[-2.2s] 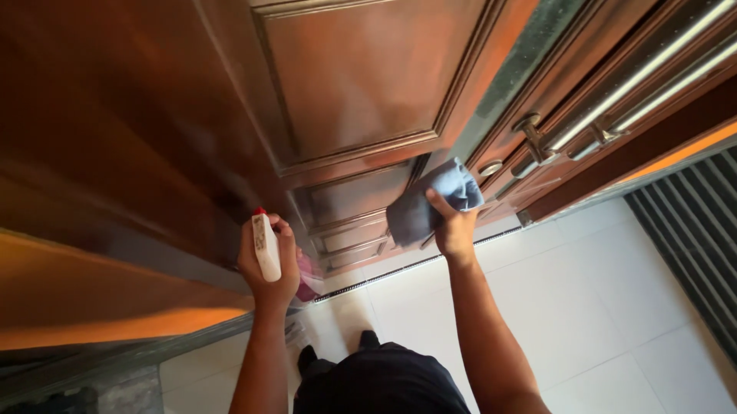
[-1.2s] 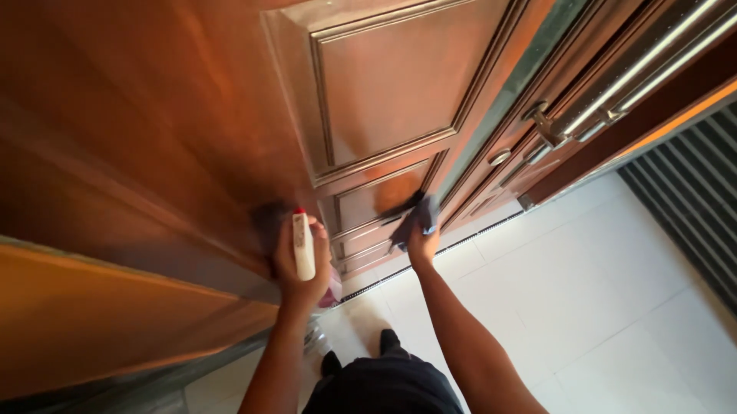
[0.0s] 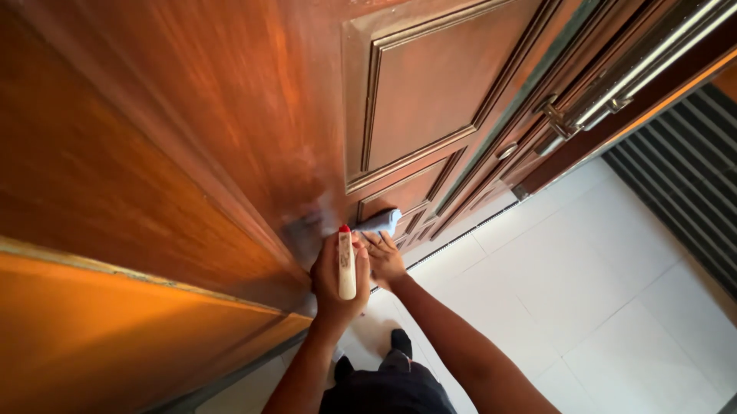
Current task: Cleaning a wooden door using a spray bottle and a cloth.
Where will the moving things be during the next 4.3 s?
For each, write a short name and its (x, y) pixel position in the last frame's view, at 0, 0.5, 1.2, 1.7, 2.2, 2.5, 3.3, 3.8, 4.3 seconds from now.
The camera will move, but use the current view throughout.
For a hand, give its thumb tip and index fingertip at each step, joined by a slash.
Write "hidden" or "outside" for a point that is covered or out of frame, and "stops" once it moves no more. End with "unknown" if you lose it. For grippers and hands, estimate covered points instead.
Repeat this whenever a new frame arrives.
pink spray bottle with white head and red nozzle: (347, 269) (342, 267) (339, 267) (337, 263) (335, 265) (334, 266) (332, 264) (330, 262) (326, 261)
blue-grey cleaning cloth: (381, 224) (409, 236) (438, 184) (381, 215) (445, 197) (437, 189) (423, 228) (430, 206) (450, 174)
left hand: (364, 250)/(354, 235) (359, 248)/(351, 239) (355, 247)/(347, 237) (354, 244)/(345, 234) (352, 244)/(345, 235) (349, 245)/(341, 236) (348, 244)/(339, 233) stops
right hand: (363, 268)/(354, 242) (422, 234)/(425, 224) (443, 180)/(445, 170) (377, 220)/(374, 217) (461, 196)/(465, 186) (438, 184)/(449, 174) (433, 228)/(438, 218) (434, 200)/(433, 191) (454, 171)/(456, 160)

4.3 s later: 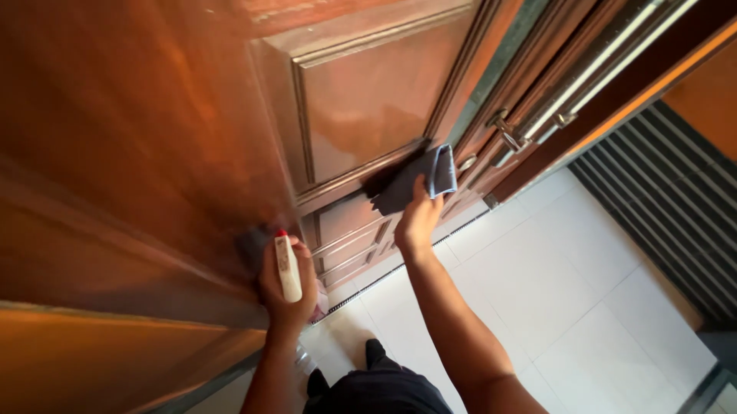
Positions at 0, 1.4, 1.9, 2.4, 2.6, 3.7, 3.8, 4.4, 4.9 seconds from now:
pink spray bottle with white head and red nozzle: (289, 271) (290, 274) (289, 278) (290, 278) (290, 275) (293, 280) (290, 279) (296, 289) (286, 313)
blue-grey cleaning cloth: (417, 181) (347, 250) (425, 213) (389, 207) (371, 215) (413, 187) (404, 190) (330, 224) (386, 258)
left hand: (307, 252)/(297, 243) (307, 253)/(299, 243) (306, 257)/(298, 248) (310, 258)/(299, 248) (308, 255)/(297, 247) (310, 261)/(303, 254) (308, 261)/(301, 254) (310, 270)/(303, 261) (300, 294)/(294, 287)
right hand: (420, 178)/(423, 167) (355, 273)/(339, 250) (422, 216)/(426, 204) (384, 221)/(391, 194) (369, 233)/(373, 202) (403, 197)/(414, 173) (399, 204)/(407, 176) (325, 265)/(309, 234) (388, 254)/(388, 253)

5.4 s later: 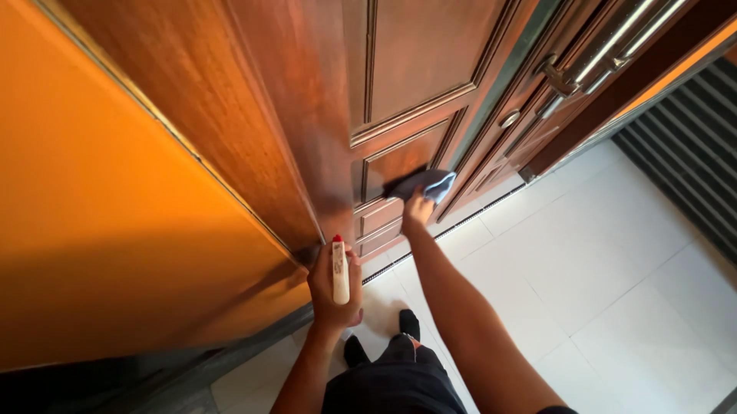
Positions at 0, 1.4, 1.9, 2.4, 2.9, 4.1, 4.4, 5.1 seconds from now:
pink spray bottle with white head and red nozzle: (341, 275) (430, 375) outside (546, 413) (559, 407) outside outside outside
blue-grey cleaning cloth: (425, 186) (473, 288) (509, 326) (524, 326) (531, 325) (562, 345) (564, 337) (580, 353)
left hand: (355, 257)/(350, 250) (448, 362)/(445, 340) (535, 409)/(532, 403) (567, 406)/(561, 391) (585, 406)/(576, 391) (548, 402)/(522, 383) (555, 404)/(535, 381) (562, 406)/(552, 386)
right hand: (421, 185)/(420, 187) (509, 276)/(470, 263) (542, 315)/(502, 305) (546, 321)/(513, 314) (552, 321)/(521, 316) (601, 323)/(552, 304) (607, 319)/(550, 299) (602, 304)/(558, 292)

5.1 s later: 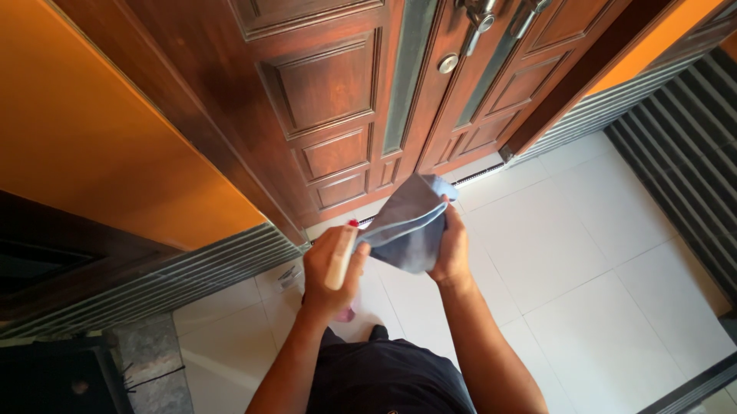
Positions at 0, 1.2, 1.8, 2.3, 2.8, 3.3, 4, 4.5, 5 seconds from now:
pink spray bottle with white head and red nozzle: (340, 261) (325, 264) (319, 266) (310, 244) (278, 220) (247, 197) (261, 181) stops
blue-grey cleaning cloth: (408, 225) (369, 241) (363, 241) (359, 232) (369, 205) (367, 184) (370, 146) (347, 143) (340, 174)
left hand: (365, 245)/(358, 229) (343, 239)/(338, 219) (342, 252)/(349, 226) (339, 237)/(329, 209) (297, 211)/(287, 189) (265, 189)/(266, 178) (276, 173)/(274, 164) (282, 170)/(280, 164) (279, 166)/(276, 163)
right hand: (447, 200)/(418, 192) (388, 205)/(369, 204) (382, 206)/(381, 200) (368, 226)/(359, 208) (376, 197)/(369, 193) (375, 176)/(371, 171) (368, 137)/(370, 137) (335, 157)/(336, 149) (346, 175)/(344, 172)

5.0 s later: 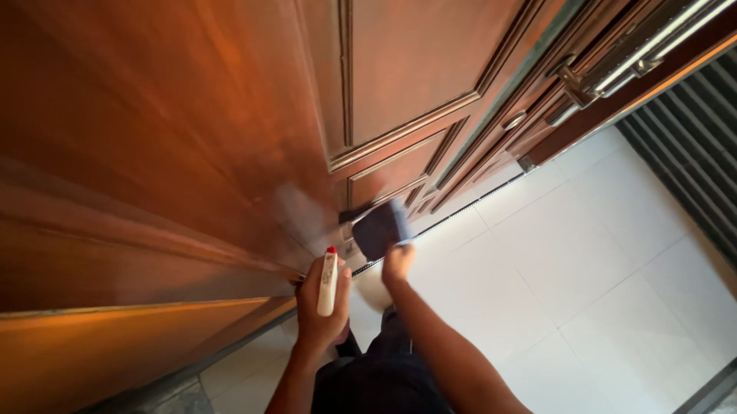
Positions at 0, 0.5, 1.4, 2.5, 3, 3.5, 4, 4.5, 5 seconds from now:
pink spray bottle with white head and red nozzle: (327, 287) (327, 288) (343, 279) (336, 285) (333, 289) (339, 307) stops
blue-grey cleaning cloth: (381, 230) (408, 184) (425, 203) (399, 207) (381, 242) (346, 233) (380, 258) (352, 238) (348, 228)
left hand: (346, 271)/(341, 265) (346, 272)/(339, 261) (363, 266)/(357, 255) (351, 270)/(339, 257) (347, 273)/(336, 263) (351, 290)/(338, 276) (350, 287)/(338, 274) (350, 290)/(341, 280) (350, 288)/(337, 272)
right hand: (389, 232)/(386, 227) (402, 200)/(413, 181) (425, 207)/(426, 201) (403, 201)/(407, 200) (365, 246)/(366, 241) (338, 251)/(330, 232) (386, 266)/(378, 253) (353, 232)/(352, 229) (352, 216)/(349, 207)

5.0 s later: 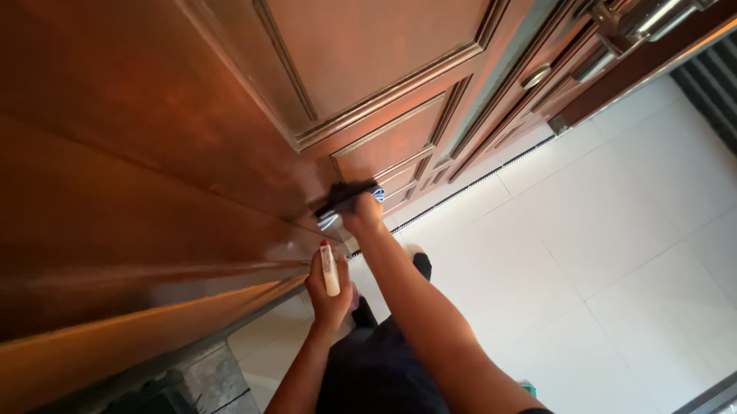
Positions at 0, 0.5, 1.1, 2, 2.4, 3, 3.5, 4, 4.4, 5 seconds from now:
pink spray bottle with white head and red nozzle: (330, 273) (327, 268) (320, 271) (314, 292) (315, 275) (325, 251) (326, 249) (326, 249) (326, 248) (327, 240)
blue-grey cleaning cloth: (351, 201) (350, 212) (377, 203) (361, 206) (336, 210) (345, 208) (351, 185) (350, 218) (371, 204) (359, 169)
left hand: (343, 259)/(331, 244) (338, 253)/(329, 243) (331, 256)/(317, 242) (326, 276)/(316, 264) (327, 258)/(321, 253) (336, 238)/(333, 230) (338, 233)/(335, 228) (338, 232)/(334, 226) (339, 234)/(334, 226) (338, 225)/(332, 219)
right hand: (355, 189)/(353, 180) (354, 195)/(348, 184) (373, 204)/(377, 195) (355, 212)/(356, 197) (336, 218)/(335, 200) (344, 215)/(342, 199) (349, 190)/(350, 185) (348, 222)/(349, 214) (373, 204)/(371, 197) (348, 172)/(350, 162)

